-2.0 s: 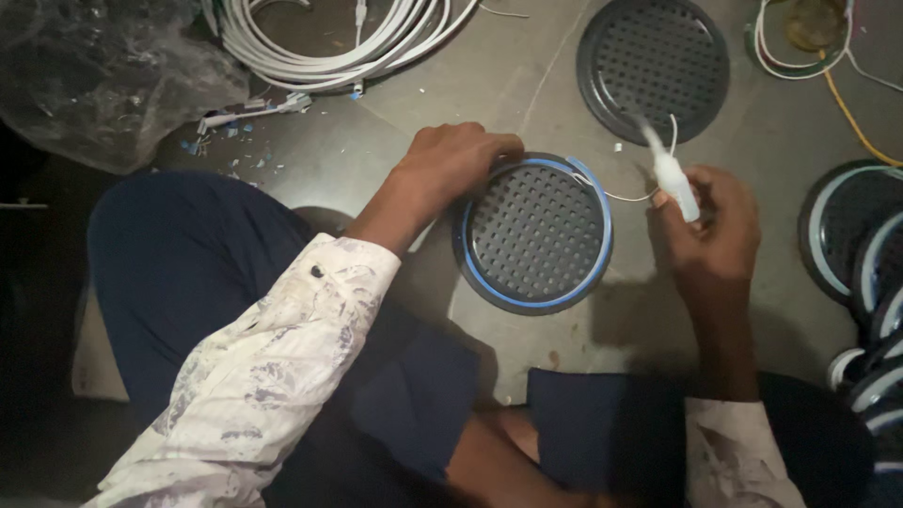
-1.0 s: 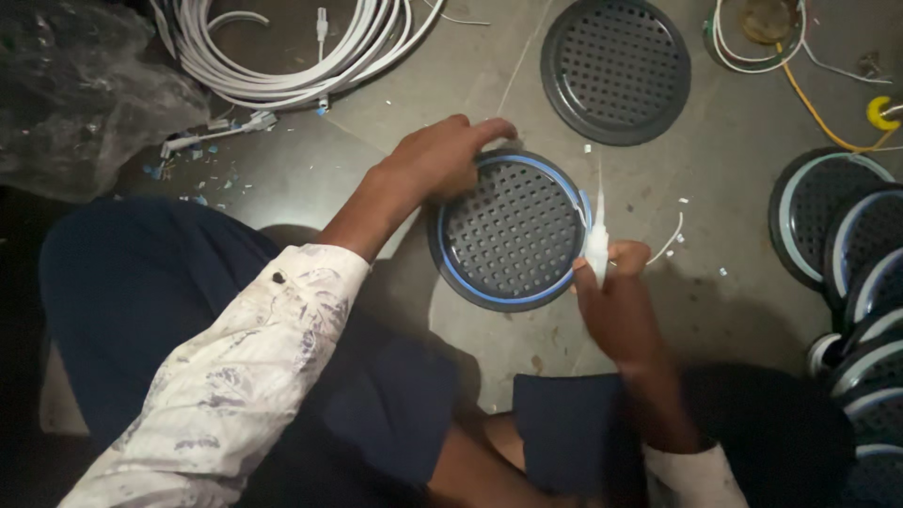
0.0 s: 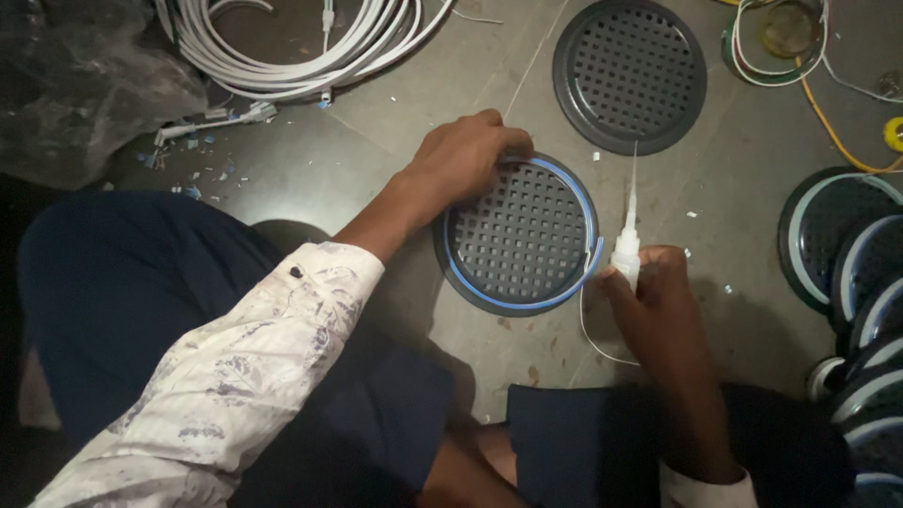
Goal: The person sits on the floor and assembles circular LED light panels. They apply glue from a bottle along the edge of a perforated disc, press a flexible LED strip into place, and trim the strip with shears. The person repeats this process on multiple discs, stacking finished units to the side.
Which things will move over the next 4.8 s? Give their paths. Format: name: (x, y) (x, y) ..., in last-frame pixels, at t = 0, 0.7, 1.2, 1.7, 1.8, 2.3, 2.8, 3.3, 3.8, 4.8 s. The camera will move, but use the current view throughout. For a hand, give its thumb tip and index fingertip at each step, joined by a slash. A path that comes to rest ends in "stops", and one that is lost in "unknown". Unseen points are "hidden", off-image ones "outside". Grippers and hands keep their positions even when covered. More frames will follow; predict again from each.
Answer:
white glue bottle with long nozzle: (626, 260) (646, 178) (621, 170) (608, 166) (608, 166) (655, 185) (661, 183) (660, 176) (657, 177) (632, 193)
left hand: (488, 173)/(526, 149) (479, 168)/(518, 148) (483, 169)/(519, 145) (483, 171)/(516, 147) (483, 172)/(516, 149) (482, 165)/(517, 144) (492, 169)/(522, 134) (483, 161)/(522, 134) (485, 160)/(524, 134) (478, 179)/(462, 174)
right hand: (604, 272)/(635, 263) (639, 199)/(651, 171) (631, 185)/(633, 159) (621, 186)/(622, 162) (624, 190)/(622, 163) (647, 200)/(664, 178) (648, 195)/(667, 170) (649, 193)/(672, 164) (646, 191)/(666, 165) (620, 202)/(643, 186)

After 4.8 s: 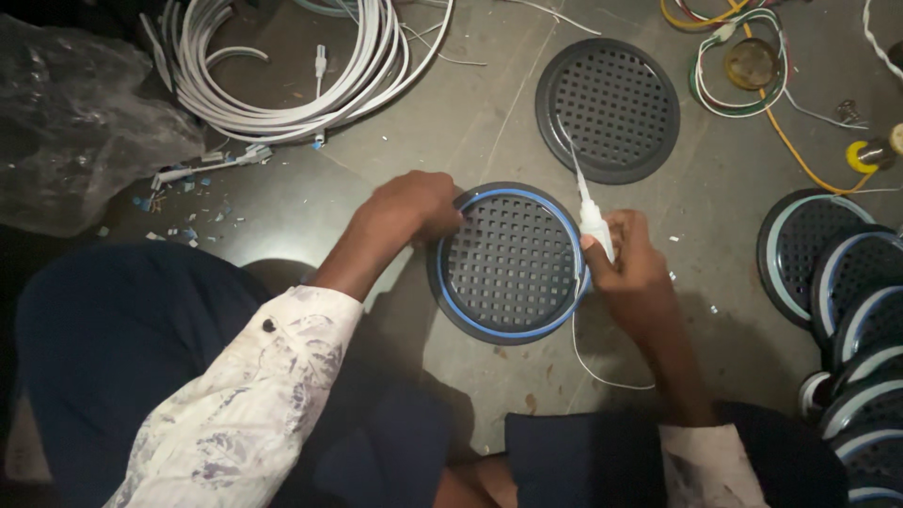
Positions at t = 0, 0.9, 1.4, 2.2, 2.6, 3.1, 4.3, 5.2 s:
white glue bottle with long nozzle: (597, 230) (620, 229) (598, 220) (584, 209) (629, 222) (626, 224) (602, 251) (590, 221)
left hand: (456, 223)/(441, 219) (464, 198)/(499, 178) (458, 203)/(490, 184) (467, 202)/(491, 183) (465, 205)/(491, 181) (465, 206)/(493, 182) (469, 183)/(475, 177) (461, 207)/(490, 191)
right hand: (586, 238)/(606, 223) (610, 238)/(629, 220) (597, 233)/(608, 208) (593, 222)/(599, 205) (628, 237)/(640, 220) (617, 231)/(631, 215) (595, 259)/(618, 245) (591, 235)/(600, 209)

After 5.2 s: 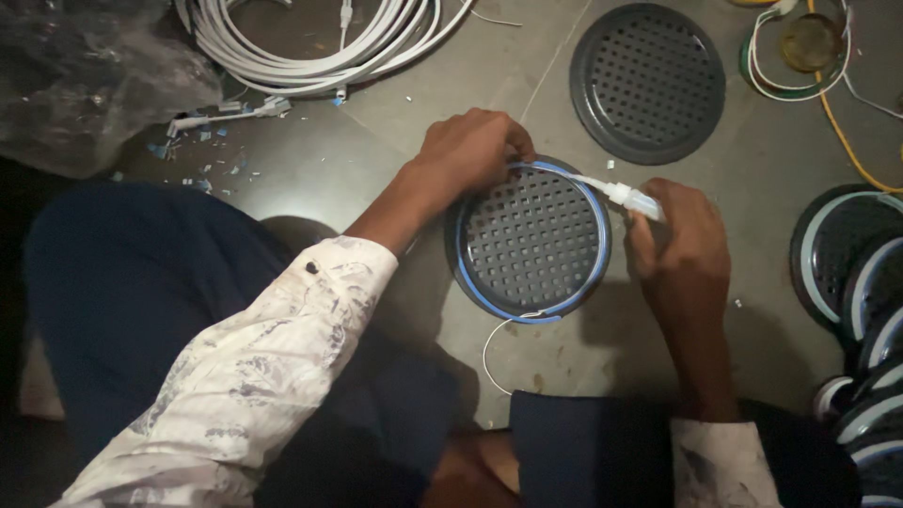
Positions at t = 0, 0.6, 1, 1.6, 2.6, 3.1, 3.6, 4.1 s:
white glue bottle with long nozzle: (636, 200) (625, 195) (650, 202) (663, 208) (641, 243) (646, 208) (626, 184) (619, 179)
left hand: (494, 175)/(526, 160) (496, 181)/(524, 160) (496, 178)/(523, 158) (496, 179)/(526, 157) (507, 152)/(511, 142) (496, 170)/(527, 151) (495, 176)/(524, 152) (493, 178)/(523, 153)
right hand: (636, 215)/(650, 188) (629, 212)/(640, 189) (650, 215)/(661, 199) (652, 216)/(670, 198) (632, 249)/(655, 234) (638, 219)/(655, 197) (632, 210)/(644, 186) (633, 205)/(639, 181)

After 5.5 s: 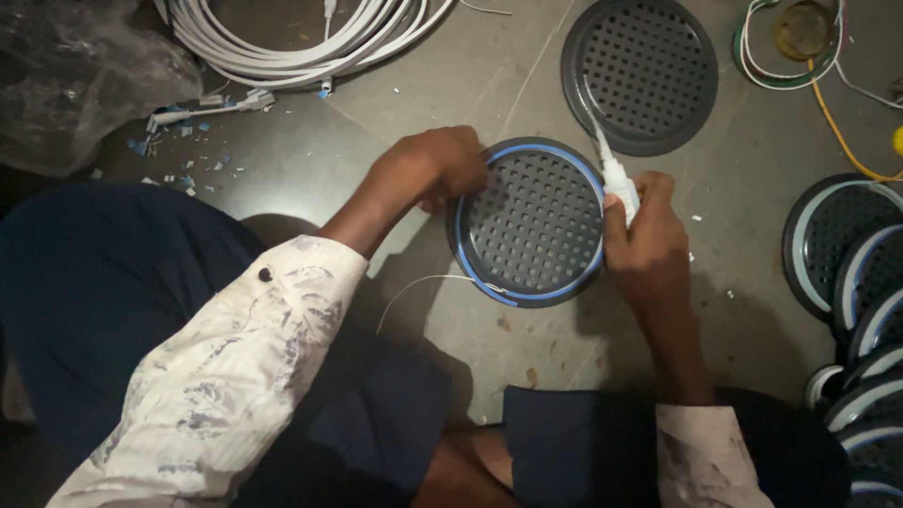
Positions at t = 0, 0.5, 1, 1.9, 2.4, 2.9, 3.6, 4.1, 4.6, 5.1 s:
white glue bottle with long nozzle: (621, 192) (628, 218) (637, 200) (623, 184) (619, 178) (654, 195) (611, 202) (627, 219) (619, 202) (609, 190)
left hand: (466, 179)/(455, 192) (490, 156)/(502, 141) (490, 161)/(526, 139) (489, 173)/(520, 144) (488, 169)/(521, 141) (488, 168)/(520, 142) (467, 179)/(468, 160) (482, 175)/(514, 150) (479, 179)/(514, 153) (485, 174)/(515, 152)
right hand: (613, 197)/(636, 182) (623, 223)/(649, 218) (626, 203)/(653, 193) (629, 201)/(643, 181) (627, 202)/(639, 180) (646, 204)/(663, 191) (603, 208)/(623, 191) (617, 229)/(645, 210) (620, 218)/(634, 190) (616, 212)/(627, 188)

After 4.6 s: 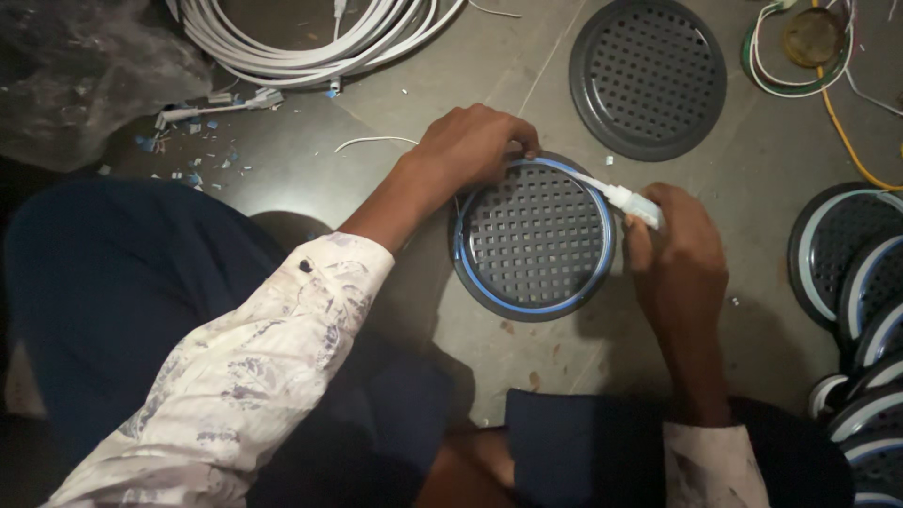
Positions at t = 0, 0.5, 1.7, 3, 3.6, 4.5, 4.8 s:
white glue bottle with long nozzle: (635, 205) (623, 192) (632, 217) (620, 201) (611, 189) (721, 194) (697, 180)
left hand: (492, 176)/(528, 152) (498, 171)/(530, 151) (487, 188)/(490, 168) (498, 165)/(514, 152) (498, 172)/(514, 156) (506, 165)/(523, 146) (501, 165)/(520, 146)
right hand: (635, 221)/(650, 193) (630, 214)/(644, 191) (625, 227)/(640, 213) (626, 218)/(636, 191) (617, 209)/(627, 181) (713, 202)/(738, 181) (688, 191)/(713, 176)

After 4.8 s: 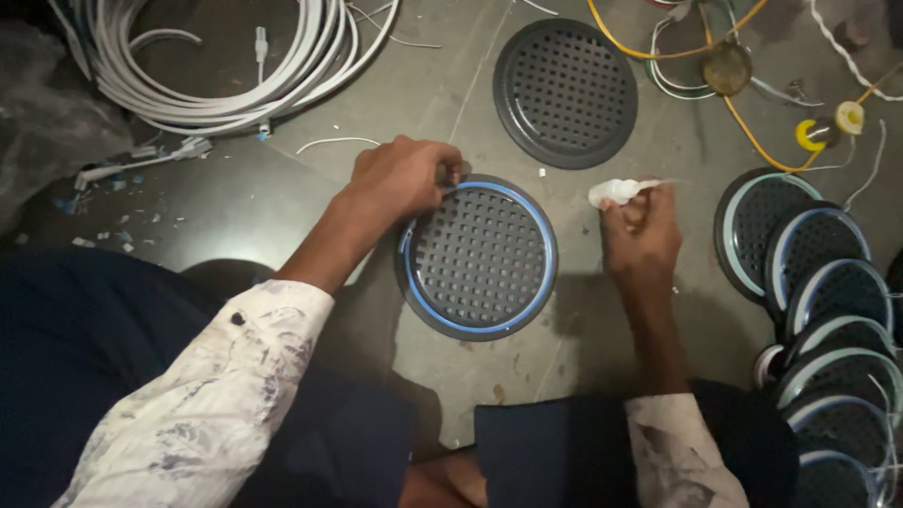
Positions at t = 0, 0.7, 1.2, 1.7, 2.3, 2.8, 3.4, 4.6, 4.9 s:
left hand: (439, 195)/(456, 175) (441, 196)/(457, 175) (441, 194)/(455, 178) (431, 193)/(458, 173) (374, 214)/(375, 209) (403, 205)/(406, 196) (416, 187)/(421, 179) (439, 184)/(429, 173) (438, 184)/(429, 175)
right hand: (611, 202)/(629, 187) (576, 240)/(580, 236) (554, 234)/(548, 219) (551, 233)/(547, 217) (548, 241)/(552, 217) (533, 266)/(550, 284) (525, 269)/(550, 297) (524, 260)/(550, 292) (524, 259)/(545, 293)

